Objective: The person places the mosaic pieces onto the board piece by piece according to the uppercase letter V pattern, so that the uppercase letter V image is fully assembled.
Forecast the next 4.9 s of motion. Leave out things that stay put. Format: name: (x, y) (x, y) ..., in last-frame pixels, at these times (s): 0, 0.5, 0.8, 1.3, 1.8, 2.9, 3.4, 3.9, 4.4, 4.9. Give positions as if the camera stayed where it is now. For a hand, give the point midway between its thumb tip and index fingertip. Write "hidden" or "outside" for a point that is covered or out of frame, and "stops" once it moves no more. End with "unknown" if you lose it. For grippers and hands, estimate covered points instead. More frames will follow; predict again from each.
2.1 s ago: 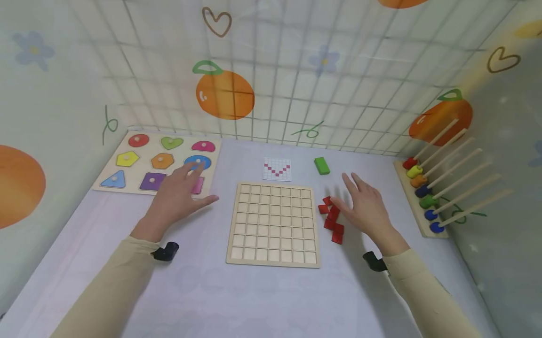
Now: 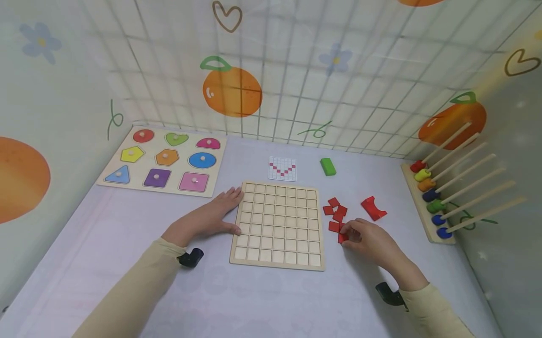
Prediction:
red square mosaic tile: (342, 238) (342, 238) (341, 239) (336, 236) (329, 230) (311, 231) (298, 235) (285, 241) (278, 242) (278, 244)
right hand: (340, 240) (340, 241) (339, 241) (334, 236) (327, 230) (309, 230) (296, 233) (283, 240) (277, 242) (277, 245)

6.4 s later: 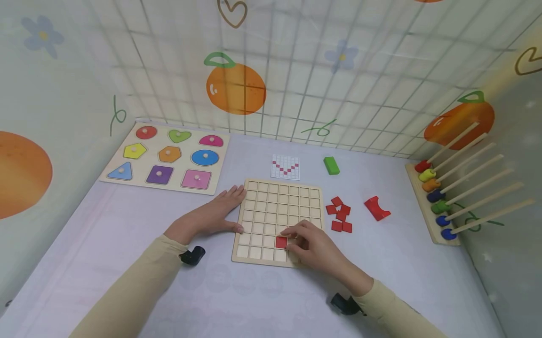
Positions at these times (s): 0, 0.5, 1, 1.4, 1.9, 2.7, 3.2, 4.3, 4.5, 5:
red square mosaic tile: (337, 226) (337, 226) (337, 226) (337, 226) (337, 226) (337, 225) (336, 225) (332, 222) (329, 221) (316, 221)
right hand: (282, 241) (291, 239) (307, 235) (322, 226) (331, 224) (332, 227) (330, 226) (328, 222) (327, 220) (315, 220)

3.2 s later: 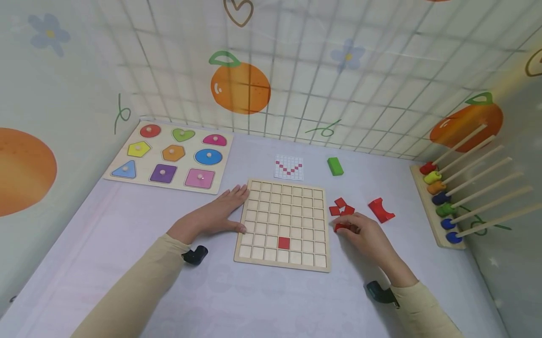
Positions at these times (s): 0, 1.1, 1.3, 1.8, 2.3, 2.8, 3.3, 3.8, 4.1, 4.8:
red square mosaic tile: (340, 226) (335, 224) (333, 223) (320, 222) (306, 225) (288, 226) (276, 229) stops
right hand: (334, 227) (332, 223) (330, 221) (318, 221) (304, 224) (286, 226) (274, 229) (271, 229) stops

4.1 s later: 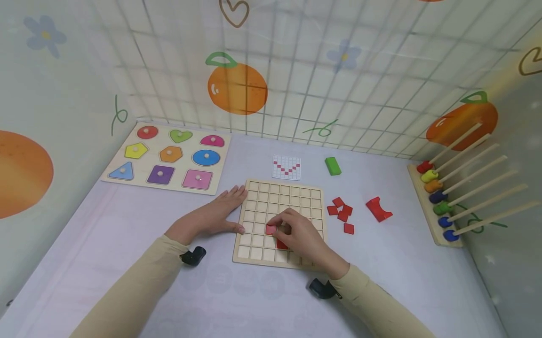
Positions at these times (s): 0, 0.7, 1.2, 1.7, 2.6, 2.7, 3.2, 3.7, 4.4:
right hand: (268, 230) (268, 229) (271, 228) (285, 225) (330, 224) (335, 223) (345, 226) stops

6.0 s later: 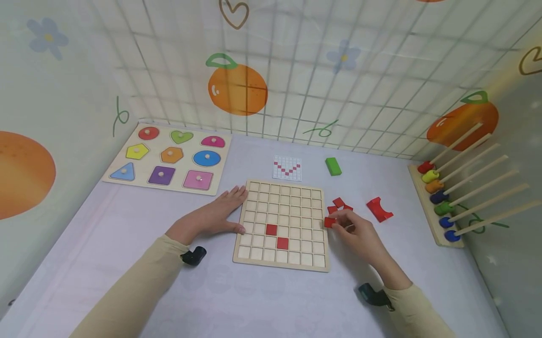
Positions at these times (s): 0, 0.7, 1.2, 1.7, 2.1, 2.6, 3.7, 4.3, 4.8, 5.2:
red square mosaic tile: (329, 223) (313, 223) (298, 222) (285, 221) (276, 219) (267, 217) (260, 217) stops
right hand: (329, 222) (312, 222) (297, 222) (283, 221) (274, 219) (266, 216) stops

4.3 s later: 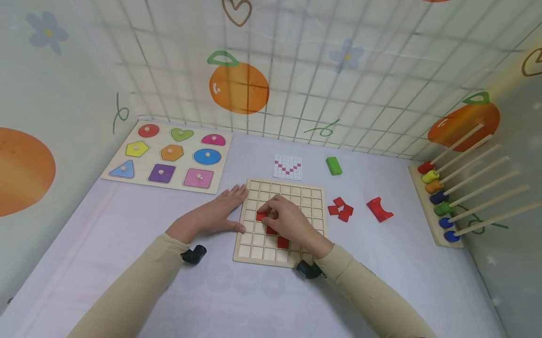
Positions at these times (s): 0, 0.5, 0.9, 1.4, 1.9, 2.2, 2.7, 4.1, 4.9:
right hand: (259, 217) (259, 216) (263, 216) (273, 218) (286, 220) (295, 220) (317, 215) (331, 212) (330, 212)

